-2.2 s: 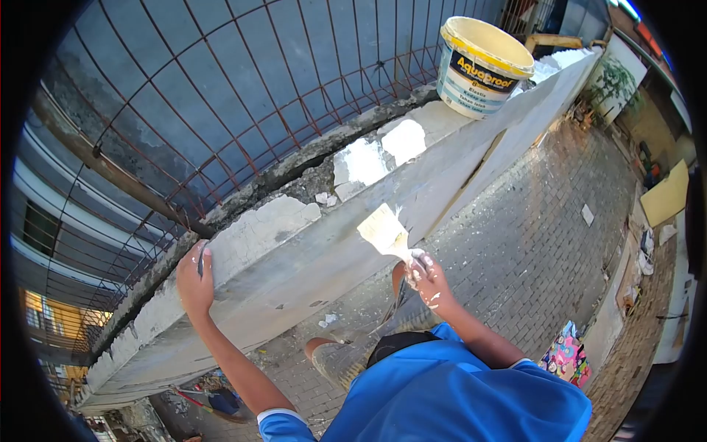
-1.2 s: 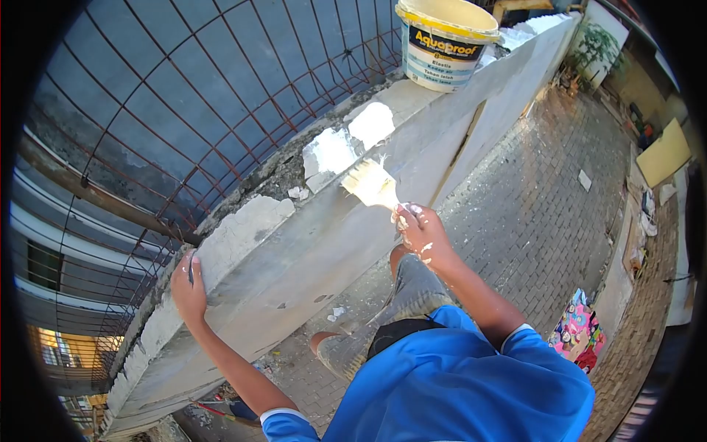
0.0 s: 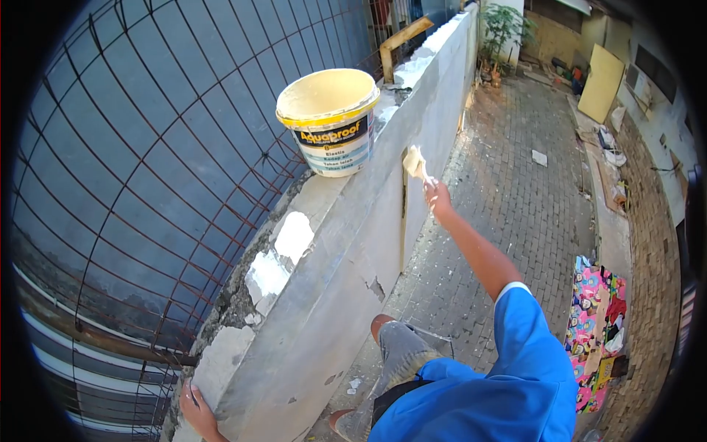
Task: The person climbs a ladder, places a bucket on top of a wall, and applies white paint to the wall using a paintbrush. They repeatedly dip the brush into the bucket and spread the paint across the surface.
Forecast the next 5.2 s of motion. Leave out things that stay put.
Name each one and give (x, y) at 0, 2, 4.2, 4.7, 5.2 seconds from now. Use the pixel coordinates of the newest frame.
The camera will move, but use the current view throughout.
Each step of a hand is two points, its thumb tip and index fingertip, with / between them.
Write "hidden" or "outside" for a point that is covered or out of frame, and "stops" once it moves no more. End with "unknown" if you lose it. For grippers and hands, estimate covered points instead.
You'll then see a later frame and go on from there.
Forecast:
white paint-covered paintbrush: (419, 169) (429, 236) hidden (434, 163) (360, 279)
right hand: (425, 183)/(423, 184) (439, 253)/(436, 251) unknown

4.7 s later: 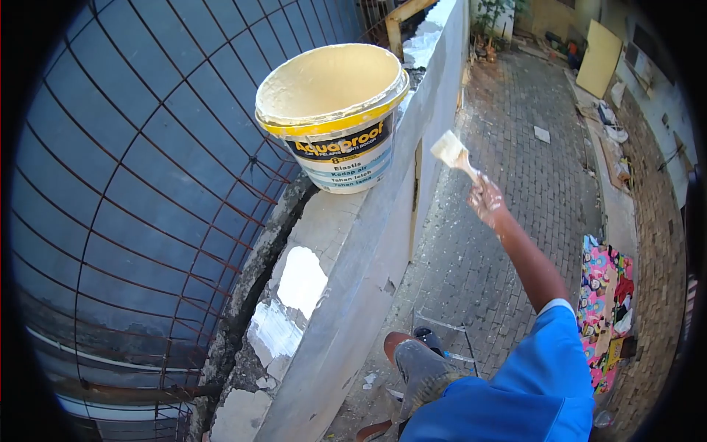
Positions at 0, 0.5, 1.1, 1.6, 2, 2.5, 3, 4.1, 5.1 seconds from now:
white paint-covered paintbrush: (457, 158) (386, 315) (339, 354) (354, 355) (336, 361) (360, 347) (342, 364) (336, 333) (372, 278)
right hand: (479, 172)/(476, 177) (410, 347)/(399, 340) (367, 367)/(366, 372) (376, 365)/(379, 373) (362, 373)/(366, 384) (378, 355)/(384, 362) (357, 368)/(367, 380) (376, 351)/(372, 334) (397, 287)/(388, 296)

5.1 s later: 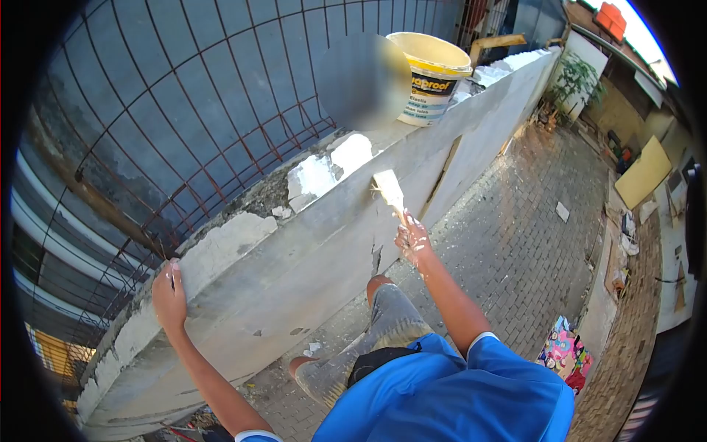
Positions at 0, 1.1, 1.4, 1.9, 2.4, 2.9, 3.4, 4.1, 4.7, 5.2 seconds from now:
white paint-covered paintbrush: (392, 194) (418, 158) (423, 159) (416, 154) (427, 159) (412, 160) (409, 157) (416, 159) (414, 175) (422, 188)
right hand: (407, 209)/(396, 216) (428, 166)/(420, 175) (432, 169)/(424, 177) (430, 165)/(424, 175) (435, 168)/(427, 178) (427, 172)/(420, 182) (423, 166)/(416, 177) (429, 170)/(421, 181) (428, 184)/(423, 194) (434, 195)/(430, 206)

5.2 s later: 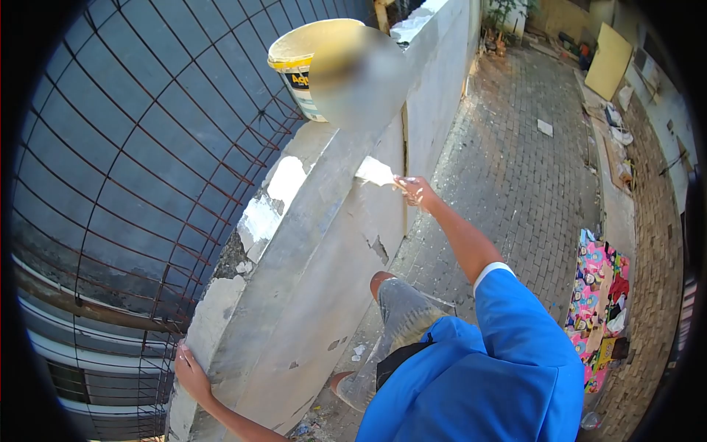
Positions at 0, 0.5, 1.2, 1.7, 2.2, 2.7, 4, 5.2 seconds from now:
white paint-covered paintbrush: (380, 175) (312, 168) (329, 188) (385, 147) (388, 146) (388, 139) (394, 160) (402, 112)
right hand: (396, 177)/(396, 189) (342, 177)/(339, 164) (355, 203)/(357, 186) (399, 161)/(392, 173) (399, 157)/(398, 171) (395, 143)/(396, 158) (406, 164)/(407, 178) (411, 116)/(409, 131)

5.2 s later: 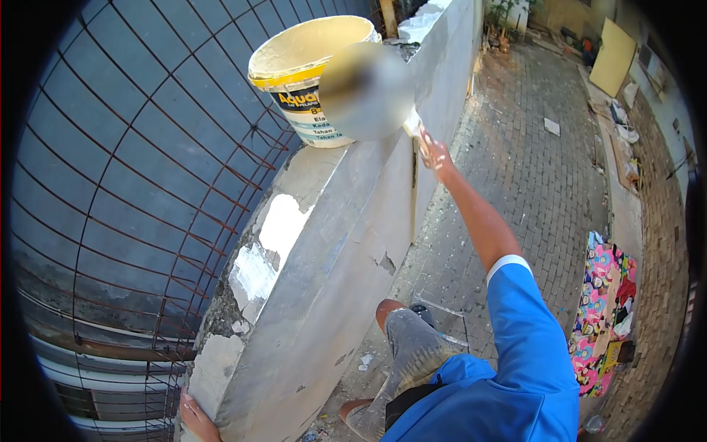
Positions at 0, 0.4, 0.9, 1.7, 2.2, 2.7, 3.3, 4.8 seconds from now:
white paint-covered paintbrush: (414, 126) (409, 158) (421, 275) (241, 295) (259, 290) (326, 227) (425, 191) (276, 232)
right hand: (425, 130)/(422, 148) (421, 161)/(428, 175) (441, 276)/(438, 278) (265, 294)/(252, 278) (282, 293)/(276, 274) (360, 237)/(356, 225) (440, 212)/(437, 208) (308, 235)/(299, 219)

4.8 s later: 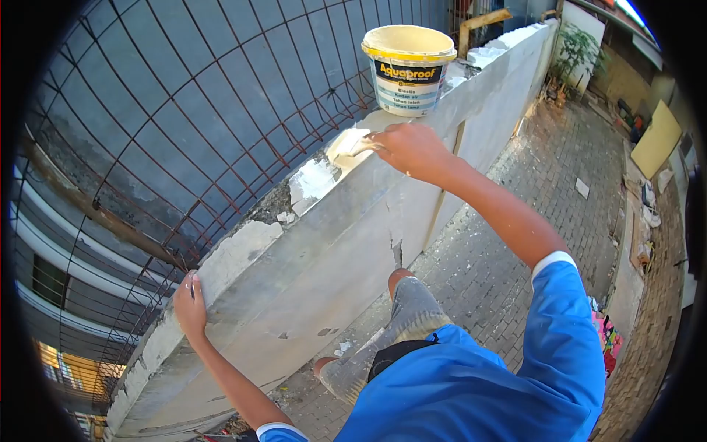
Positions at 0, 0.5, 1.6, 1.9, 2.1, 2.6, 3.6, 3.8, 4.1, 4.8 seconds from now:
white paint-covered paintbrush: (356, 145) (367, 139) (466, 128) (452, 139) (461, 154) (466, 145) (439, 165) (452, 162) (444, 168) (439, 158)
right hand: (379, 152)/(375, 142) (389, 146)/(390, 143) (472, 136)/(461, 150) (457, 143)/(455, 162) (468, 155)/(466, 171) (474, 148)/(475, 164) (443, 171)/(445, 187) (457, 164)/(455, 181) (453, 166)/(464, 184) (447, 164)/(451, 181)

